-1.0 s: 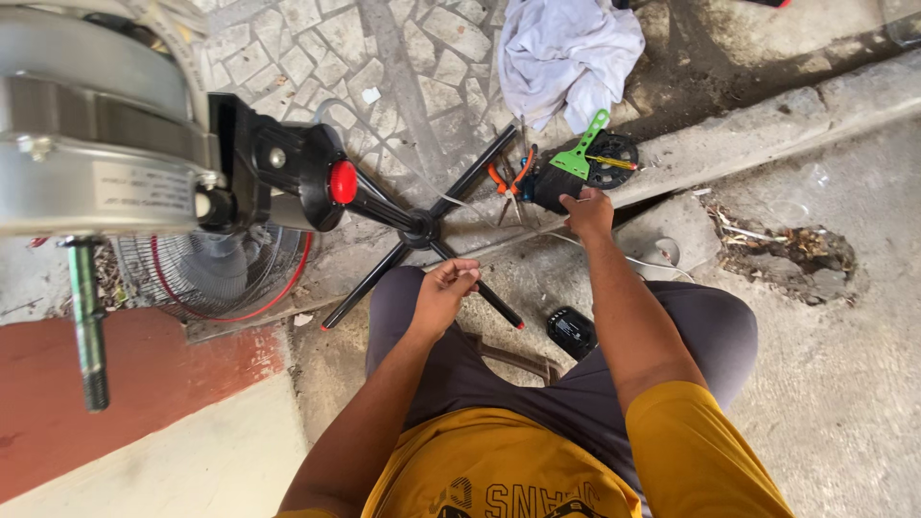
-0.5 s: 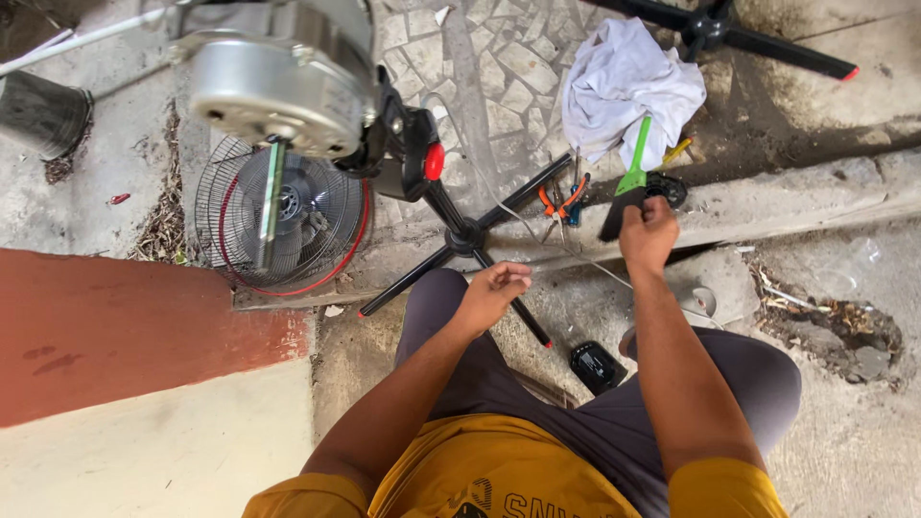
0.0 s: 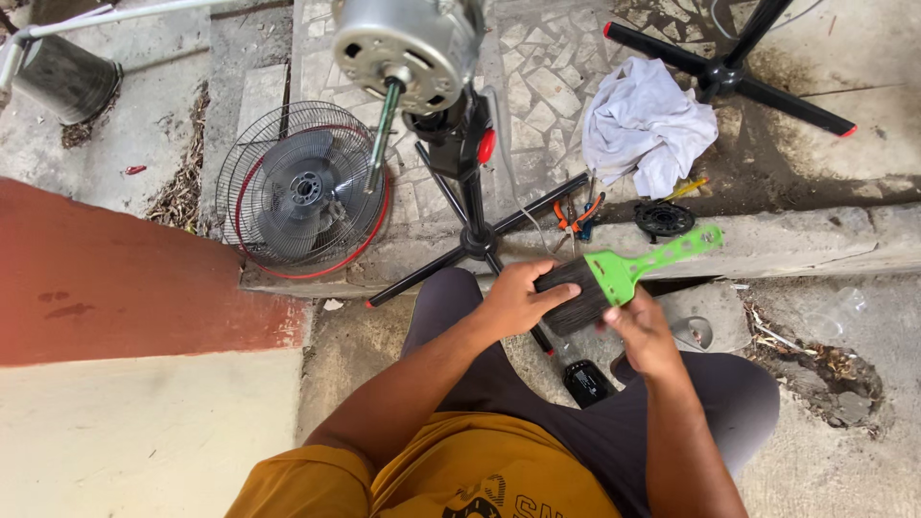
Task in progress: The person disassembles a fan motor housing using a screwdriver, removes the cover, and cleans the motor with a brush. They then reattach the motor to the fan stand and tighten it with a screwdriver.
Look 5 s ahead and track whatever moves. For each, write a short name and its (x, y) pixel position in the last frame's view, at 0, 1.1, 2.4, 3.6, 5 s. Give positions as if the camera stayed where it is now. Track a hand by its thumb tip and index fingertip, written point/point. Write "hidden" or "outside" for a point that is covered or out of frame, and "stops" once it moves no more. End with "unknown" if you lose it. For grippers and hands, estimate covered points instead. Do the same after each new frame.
green-handled brush with black bristles: (616, 275) (586, 76) outside (445, 277) (474, 253)
left hand: (576, 292)/(571, 279) (509, 152)/(488, 96) (508, 121)/(465, 47) (523, 189)/(500, 110) (418, 252)/(412, 239)
right hand: (600, 307)/(592, 292) (624, 55)/(600, 21) outside (531, 236)/(514, 210) (501, 262)/(491, 239)

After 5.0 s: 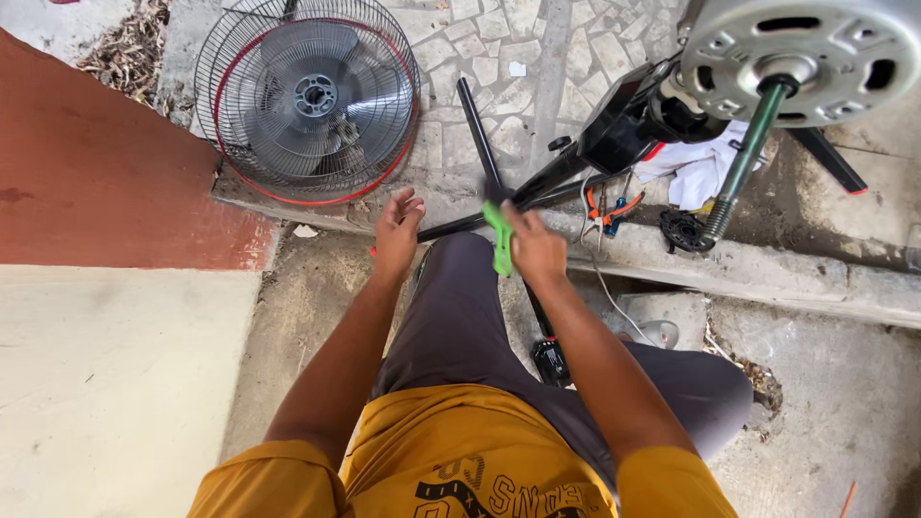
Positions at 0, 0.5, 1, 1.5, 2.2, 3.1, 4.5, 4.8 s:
green-handled brush with black bristles: (498, 227) (536, 249) (724, 262) (658, 232) (697, 217) (697, 217) (666, 218) (811, 274)
black plastic motor cover: (551, 361) (551, 361) (551, 361) (551, 361) (551, 361) (587, 325) (575, 241) (631, 208)
left hand: (422, 206)/(413, 187) (503, 264)/(510, 259) (526, 246)/(523, 245) (558, 291)/(556, 288) (628, 288)/(631, 268) (608, 304)/(607, 285) (563, 212)/(589, 213) (619, 200)/(634, 195)
right hand: (509, 238)/(504, 210) (524, 271)/(520, 263) (697, 270)/(693, 273) (637, 251)/(634, 242) (660, 331)/(655, 328) (629, 327)/(616, 337) (659, 239)/(665, 239) (762, 315)/(805, 303)

